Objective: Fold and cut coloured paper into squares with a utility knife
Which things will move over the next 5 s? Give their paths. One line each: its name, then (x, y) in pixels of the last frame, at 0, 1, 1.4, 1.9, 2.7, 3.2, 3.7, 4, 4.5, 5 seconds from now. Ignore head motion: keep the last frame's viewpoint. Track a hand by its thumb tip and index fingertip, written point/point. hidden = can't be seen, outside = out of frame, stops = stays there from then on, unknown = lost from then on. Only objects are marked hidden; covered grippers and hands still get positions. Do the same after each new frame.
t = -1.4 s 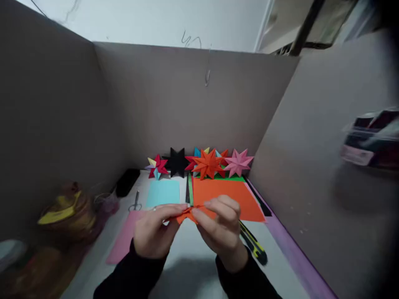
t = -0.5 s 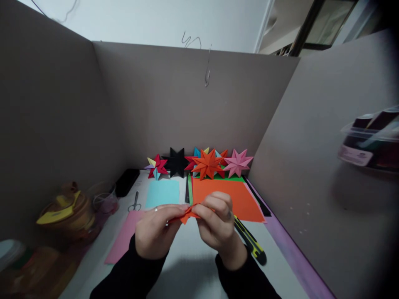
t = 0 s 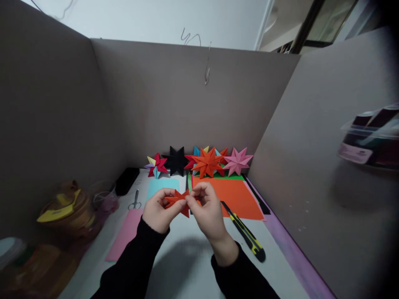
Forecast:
left hand: (186, 200)/(177, 197) (183, 194)/(174, 193) (180, 192)/(175, 191) (182, 197)/(175, 194) (182, 196)/(176, 194) (182, 196)/(177, 198) (180, 192)/(172, 193) (180, 193)/(171, 194) (182, 195)/(172, 193) (183, 195)/(177, 198)
right hand: (189, 196)/(193, 191) (188, 189)/(188, 196) (183, 194)/(183, 195) (186, 193)/(191, 201) (183, 198)/(189, 204) (185, 199)/(188, 204) (185, 196)/(187, 201) (185, 198)/(188, 202) (184, 196)/(187, 201) (183, 200)/(186, 204)

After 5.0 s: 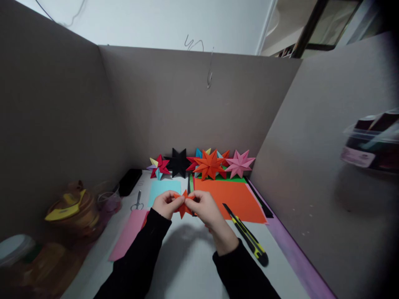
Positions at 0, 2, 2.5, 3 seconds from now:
small orange paper star: (184, 203) (183, 176) hidden hidden
left hand: (185, 197)/(179, 199) (125, 177)/(123, 175) (116, 177)/(115, 177) (117, 177)/(116, 177)
right hand: (186, 201)/(188, 206) (189, 174)/(189, 174) unknown

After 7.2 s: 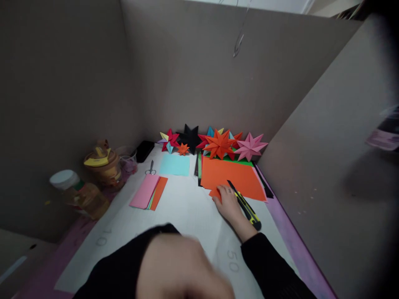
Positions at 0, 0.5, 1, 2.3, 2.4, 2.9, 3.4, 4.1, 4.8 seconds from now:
small orange paper squares: (214, 194) (214, 193) (214, 191) (213, 194) (214, 193) (216, 194) (207, 200) (196, 198) (199, 197)
right hand: (216, 197)/(216, 189) (211, 200)/(208, 194) (213, 198)/(210, 195) (216, 196)/(211, 196) (218, 194)/(213, 193) (219, 201)/(220, 192) (212, 207)/(208, 195) (208, 199)/(210, 198) (208, 200)/(204, 197)

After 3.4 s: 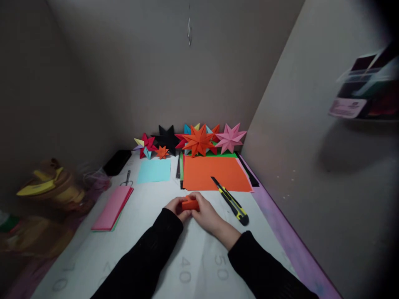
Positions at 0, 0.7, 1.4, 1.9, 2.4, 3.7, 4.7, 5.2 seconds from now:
small orange paper squares: (190, 204) (179, 204) (181, 203) (180, 203) hidden (116, 199) stops
black and yellow utility knife: (232, 203) (232, 203) (232, 203) (232, 203) (232, 203) (284, 204) (271, 225) (271, 225)
left hand: (191, 210)/(187, 201) (170, 200)/(168, 203) (177, 203)/(172, 195) (181, 206)/(179, 196) unknown
right hand: (194, 212)/(188, 199) (191, 203)/(193, 201) (189, 204)/(185, 202) (185, 207)/(181, 197) (184, 209)/(182, 197) (276, 200)/(280, 202) (238, 200)/(235, 188) (217, 169)/(213, 167)

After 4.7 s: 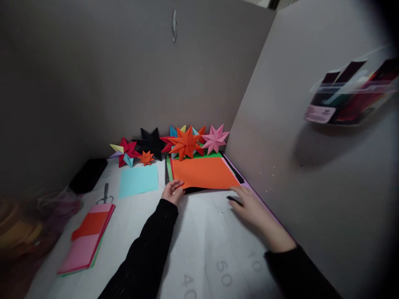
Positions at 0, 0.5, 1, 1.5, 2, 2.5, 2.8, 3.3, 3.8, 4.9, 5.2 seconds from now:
left hand: (182, 186)/(179, 182) (182, 191)/(184, 188) (183, 185)/(184, 181) (197, 179)/(188, 176) (187, 181)/(181, 173) (169, 183)/(164, 176) (166, 185)/(161, 178) (168, 179)/(164, 177) (171, 178)/(163, 172) (176, 179)/(172, 177) (178, 180)/(173, 177)
right hand: (231, 201)/(227, 189) (207, 171)/(204, 170) (205, 173)/(200, 170) (206, 177)/(205, 171) (202, 177)/(201, 172) (194, 184)/(191, 178) (196, 178)/(194, 178) (198, 181)/(193, 179) (193, 181)/(191, 178) (197, 176)/(194, 177) (197, 177)/(194, 177)

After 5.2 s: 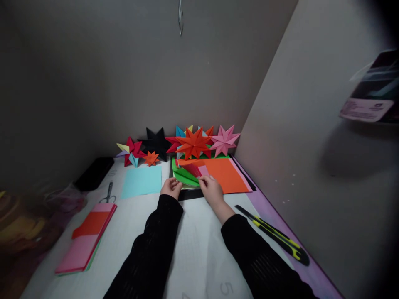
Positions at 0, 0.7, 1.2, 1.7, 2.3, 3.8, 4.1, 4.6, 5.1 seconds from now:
right hand: (202, 181)/(199, 181) (195, 187)/(192, 183) (197, 183)/(194, 182) (196, 183)/(193, 182) (196, 184)/(194, 181) (204, 184)/(197, 182) (203, 185)/(195, 186) (205, 185)/(195, 182) (202, 186)/(195, 182)

